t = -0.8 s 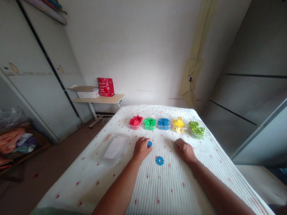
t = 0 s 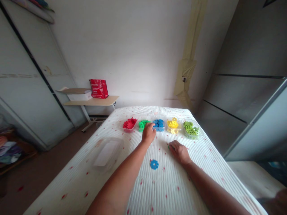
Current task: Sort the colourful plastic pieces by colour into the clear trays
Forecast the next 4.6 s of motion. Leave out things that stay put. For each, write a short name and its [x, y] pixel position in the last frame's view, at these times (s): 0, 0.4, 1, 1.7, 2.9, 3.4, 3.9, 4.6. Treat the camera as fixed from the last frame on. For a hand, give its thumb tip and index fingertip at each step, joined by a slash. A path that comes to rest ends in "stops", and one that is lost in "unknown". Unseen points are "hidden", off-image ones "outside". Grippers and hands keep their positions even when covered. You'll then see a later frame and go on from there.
blue plastic gear disc: [154, 164] [154, 164] [158, 126] hidden hidden hidden hidden hidden
left hand: [153, 129]/[156, 125] [136, 145]/[140, 142] [136, 145]/[141, 144] [136, 145]/[141, 145] [136, 145]/[140, 145] [137, 146]/[141, 146] [105, 140]/[106, 138] [98, 147]/[97, 152]
right hand: [170, 146]/[169, 148] [159, 163]/[155, 155] [159, 132]/[157, 126] [168, 150]/[167, 147] [173, 147]/[173, 151] [172, 147]/[171, 150] [170, 148]/[169, 148] [168, 146]/[168, 147]

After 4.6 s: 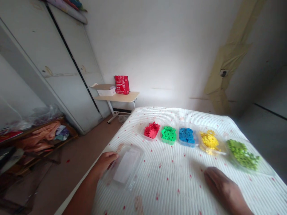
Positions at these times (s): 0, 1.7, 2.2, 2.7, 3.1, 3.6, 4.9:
clear tray of red pieces: [152, 131] [178, 175] [180, 179] [181, 183] [181, 186] stops
plain clear plastic lid: [124, 166] [125, 166] [126, 167] [126, 167] [125, 167] [156, 173] [181, 178]
left hand: [119, 155]/[118, 160] [114, 164]/[112, 157] [125, 191]/[120, 161] [122, 188]/[119, 162] [118, 182]/[115, 159] [130, 192]/[156, 172] [168, 171]/[161, 175]
right hand: [206, 178]/[204, 177] [194, 202]/[192, 204] unknown

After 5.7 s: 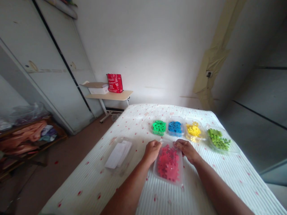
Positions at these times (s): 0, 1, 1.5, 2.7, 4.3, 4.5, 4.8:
clear tray of red pieces: [169, 164] [169, 164] [169, 165] [188, 167] [266, 209] stops
clear tray of green pieces: [159, 127] [159, 127] [159, 127] [159, 127] [159, 127] [159, 128] [157, 139]
plain clear plastic lid: [169, 162] [169, 162] [170, 163] [188, 165] [270, 206] stops
left hand: [161, 143]/[157, 148] [165, 158]/[166, 149] [167, 162]/[165, 150] [166, 161]/[164, 149] [154, 153]/[157, 151] [154, 154]/[158, 152] [126, 152]/[123, 142]
right hand: [174, 142]/[177, 148] [180, 163]/[180, 147] [181, 167]/[177, 150] [199, 167]/[201, 167] [162, 140]/[162, 134] [159, 138]/[161, 134] [163, 153]/[161, 147]

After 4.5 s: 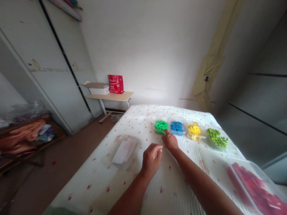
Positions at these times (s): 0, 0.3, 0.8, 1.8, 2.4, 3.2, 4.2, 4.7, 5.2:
clear tray of green pieces: [161, 127] [160, 137] [162, 164] stops
clear lid with printed label: [124, 151] [124, 151] [127, 151] [165, 161] stops
left hand: [159, 149]/[163, 148] [133, 148]/[129, 139] [128, 159]/[124, 144] [152, 156]/[152, 154] [152, 153]/[149, 154] [155, 142]/[155, 148] [155, 141]/[157, 140] [155, 142]/[155, 138] [152, 167]/[149, 155]
right hand: [162, 136]/[164, 132] [166, 150]/[164, 145] [176, 197]/[168, 179] [172, 140]/[168, 138] [169, 142]/[168, 142] [171, 141]/[171, 149] [170, 142]/[169, 146] [173, 141]/[173, 148] [177, 170]/[174, 166]

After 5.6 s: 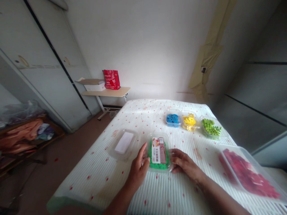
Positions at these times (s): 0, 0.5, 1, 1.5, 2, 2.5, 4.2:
clear tray of green pieces: [159, 155] [159, 155] [158, 156] [158, 155] [158, 155] [158, 155] [160, 161]
clear tray of blue pieces: [173, 120] [173, 120] [173, 120] [173, 120] [173, 120] [173, 120] [164, 121]
clear lid with printed label: [159, 151] [158, 151] [158, 152] [158, 152] [158, 151] [158, 152] [160, 158]
left hand: [148, 158]/[145, 145] [147, 157]/[146, 145] [151, 162]/[149, 146] [151, 163]/[148, 146] [147, 138]/[147, 135] [151, 135]/[151, 138] [153, 142]/[156, 142]
right hand: [171, 159]/[169, 153] [171, 158]/[166, 153] [168, 161]/[166, 153] [168, 160]/[166, 154] [167, 135]/[166, 138] [165, 133]/[166, 138] [165, 125]/[164, 128]

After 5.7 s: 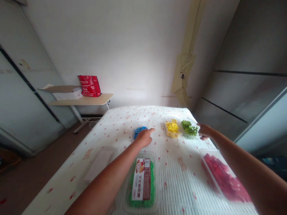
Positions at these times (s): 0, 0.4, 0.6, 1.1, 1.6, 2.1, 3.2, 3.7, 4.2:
clear tray of green pieces: [142, 185] [142, 185] [142, 185] [142, 185] [142, 185] [143, 186] [190, 132] [200, 138] [201, 139]
clear tray of blue pieces: [140, 132] [140, 132] [150, 128] [133, 128] [117, 130] [116, 133] stops
clear tray of yellow pieces: [172, 128] [170, 127] [167, 127] [149, 128] [132, 132] stops
clear tray of lime pieces: [189, 128] [185, 128] [182, 128] [164, 129] [148, 132] stops
clear lid with printed label: [141, 180] [141, 180] [141, 180] [141, 180] [141, 180] [142, 181] [190, 130] [201, 136] [201, 136]
left hand: [149, 138]/[156, 130] [163, 135]/[167, 129] [161, 135]/[163, 133] [138, 135]/[143, 134] [119, 140]/[126, 136] [118, 146]/[127, 136] [132, 170]/[137, 169] stops
right hand: [198, 130]/[196, 125] [195, 134]/[193, 124] [191, 134]/[189, 124] [172, 135]/[171, 126] [154, 137]/[156, 132] [152, 162]/[154, 160] [194, 123]/[196, 124] [201, 128]/[200, 128] [203, 126]/[202, 129]

